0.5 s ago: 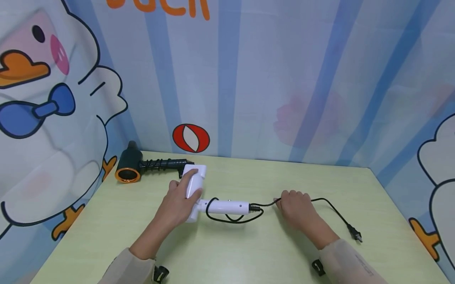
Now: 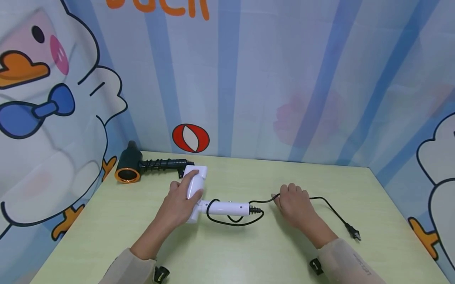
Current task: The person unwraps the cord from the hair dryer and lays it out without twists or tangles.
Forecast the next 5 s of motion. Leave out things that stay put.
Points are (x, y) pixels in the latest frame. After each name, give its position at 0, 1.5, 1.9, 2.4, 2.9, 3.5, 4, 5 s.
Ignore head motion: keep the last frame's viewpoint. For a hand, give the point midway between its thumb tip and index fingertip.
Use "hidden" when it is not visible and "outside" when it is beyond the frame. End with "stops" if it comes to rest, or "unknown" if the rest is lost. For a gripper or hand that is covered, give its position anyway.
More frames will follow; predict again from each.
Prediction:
right hand: (275, 194) (277, 181) (280, 184) (277, 192) (276, 201) (281, 200) (283, 202) (305, 214)

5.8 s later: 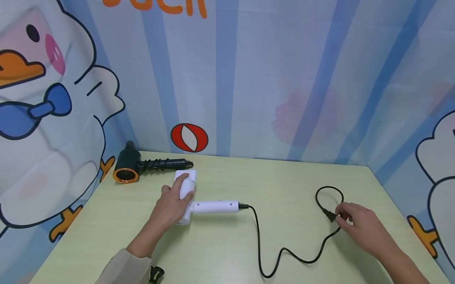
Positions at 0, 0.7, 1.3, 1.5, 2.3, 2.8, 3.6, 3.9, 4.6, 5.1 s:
white hair dryer with black cord: (197, 207) (196, 208) (191, 205) (191, 205) (191, 202) (192, 201) (192, 200) (193, 200) (198, 199) (200, 190)
left hand: (192, 180) (193, 181) (190, 179) (191, 178) (191, 175) (192, 175) (192, 174) (193, 174) (198, 174) (199, 167)
right hand: (325, 211) (348, 207) (353, 203) (355, 201) (360, 197) (351, 202) (352, 213) (362, 214) (371, 200) (371, 191)

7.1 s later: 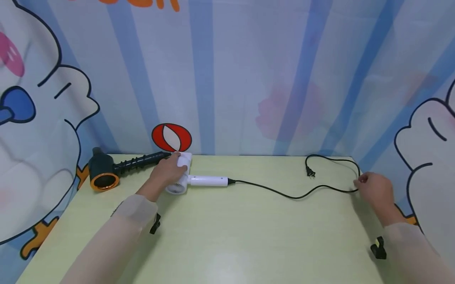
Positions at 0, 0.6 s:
left hand: (185, 159) (169, 158)
right hand: (346, 179) (327, 186)

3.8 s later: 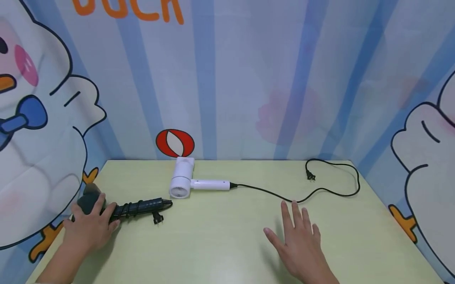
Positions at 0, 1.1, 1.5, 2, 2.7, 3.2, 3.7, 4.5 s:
dark green hair dryer with orange rim and black cord: (117, 212) (152, 230) (176, 234) (210, 242) stops
left hand: (125, 208) (158, 224) (182, 227) (213, 234) (206, 218) (203, 213) stops

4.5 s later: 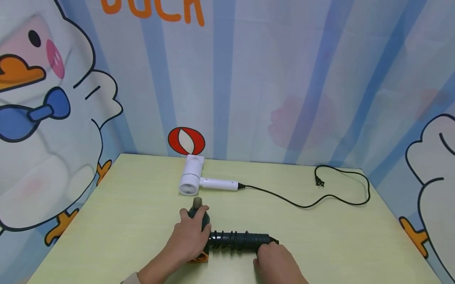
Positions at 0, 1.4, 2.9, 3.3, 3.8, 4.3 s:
dark green hair dryer with orange rim and black cord: (216, 240) (214, 230) (212, 235) (212, 234) (209, 225) (207, 220)
left hand: (211, 210) (206, 202) (208, 205) (208, 204) (203, 197) (199, 193)
right hand: (257, 257) (260, 237) (272, 213) (274, 212) (276, 212) (272, 219)

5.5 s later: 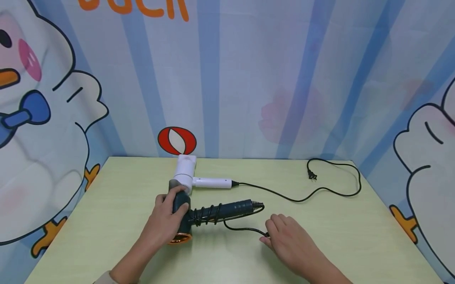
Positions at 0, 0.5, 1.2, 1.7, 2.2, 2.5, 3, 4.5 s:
dark green hair dryer with orange rim and black cord: (200, 215) (201, 218) (201, 221) (202, 225) (201, 227) (202, 227) (201, 226) (200, 220)
right hand: (263, 229) (268, 222) (275, 212) (275, 203) (274, 198) (272, 194) (273, 194) (271, 216)

